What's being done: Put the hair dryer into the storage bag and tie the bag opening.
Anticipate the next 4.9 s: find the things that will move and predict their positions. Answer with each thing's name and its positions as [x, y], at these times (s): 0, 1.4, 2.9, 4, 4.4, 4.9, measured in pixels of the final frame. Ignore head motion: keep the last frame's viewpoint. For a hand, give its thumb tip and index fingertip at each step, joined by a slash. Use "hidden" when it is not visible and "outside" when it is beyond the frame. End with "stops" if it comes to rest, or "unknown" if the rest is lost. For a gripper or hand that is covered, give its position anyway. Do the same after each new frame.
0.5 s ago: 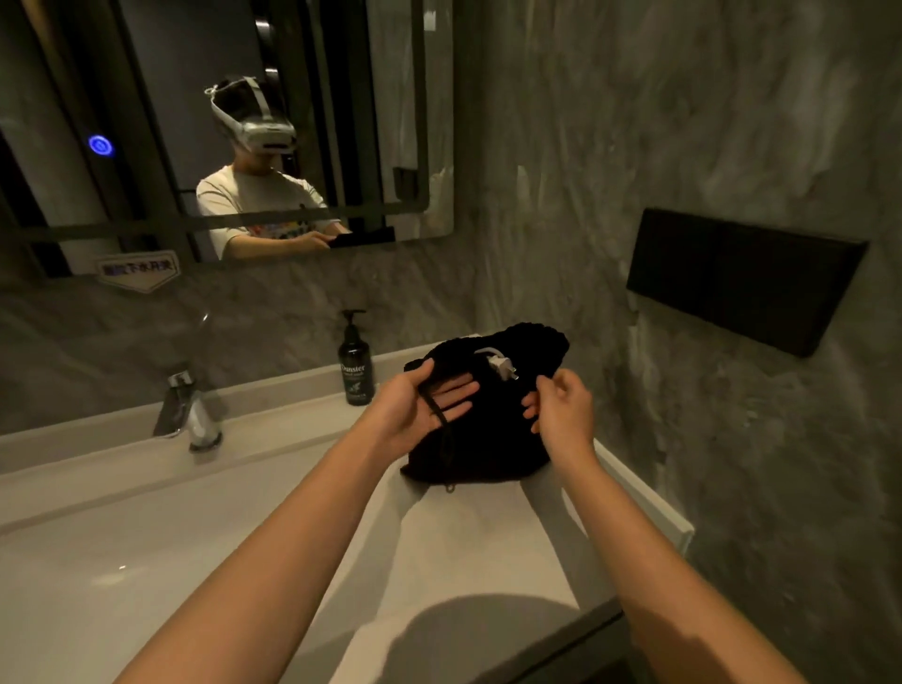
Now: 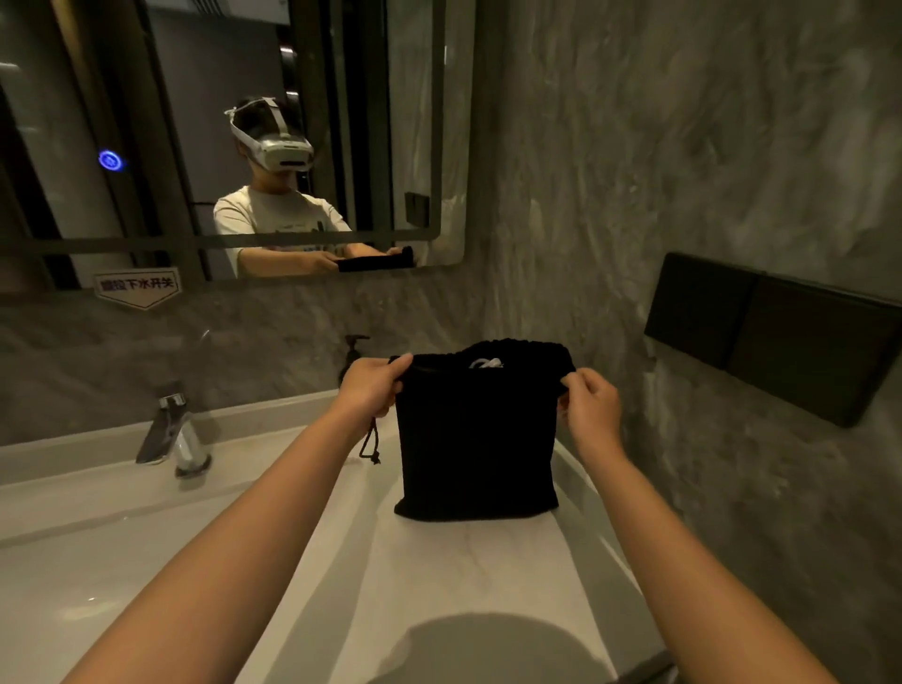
black drawstring storage bag: [479, 432] [467, 453] [477, 461] [476, 495] [498, 525] [511, 597]
left hand: [410, 356]/[401, 380] [315, 311]/[309, 338] [457, 375]/[448, 387] [480, 430]/[487, 444] [496, 478]/[495, 504] [521, 646]/[522, 659]
right hand: [567, 380]/[561, 389] [419, 371]/[421, 378] [444, 390]/[441, 385] [472, 444]/[476, 430] [536, 456]/[530, 480] [494, 610]/[482, 634]

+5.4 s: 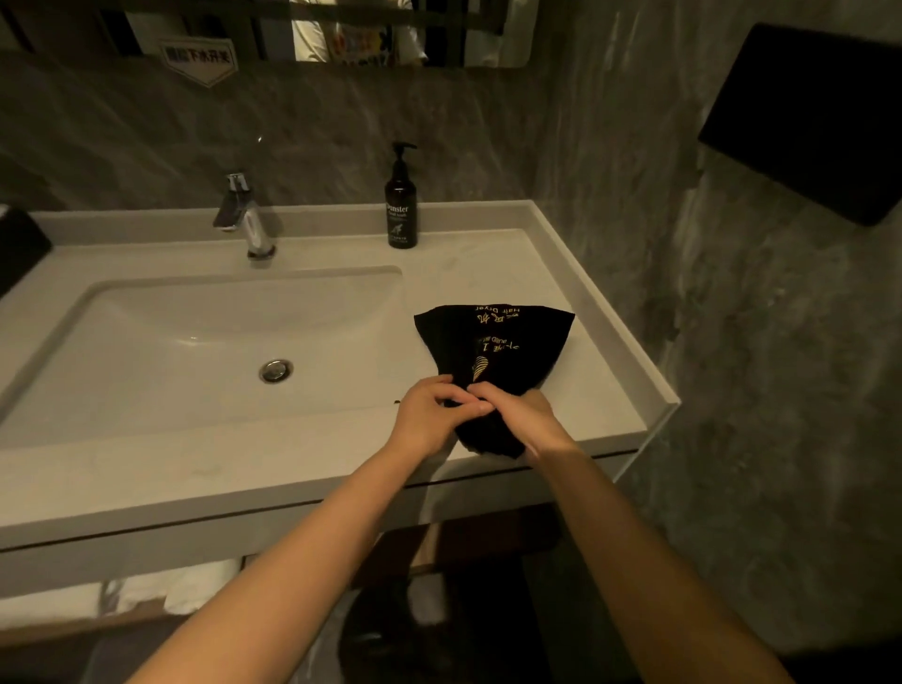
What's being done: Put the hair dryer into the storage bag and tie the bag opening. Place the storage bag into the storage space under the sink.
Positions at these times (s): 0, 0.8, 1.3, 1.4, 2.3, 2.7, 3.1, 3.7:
black drawstring storage bag: [495, 367] [311, 545] outside outside [357, 593] [351, 542] [357, 520] [361, 527]
left hand: [490, 405]/[485, 401] [261, 624]/[275, 649] outside outside/[245, 665] [345, 485]/[316, 446] [347, 479]/[314, 445] stops
right hand: [469, 390]/[479, 400] [241, 644]/[315, 571] outside outside [350, 615]/[366, 595] [347, 560]/[362, 544] [350, 534]/[375, 526] [357, 548]/[384, 530]

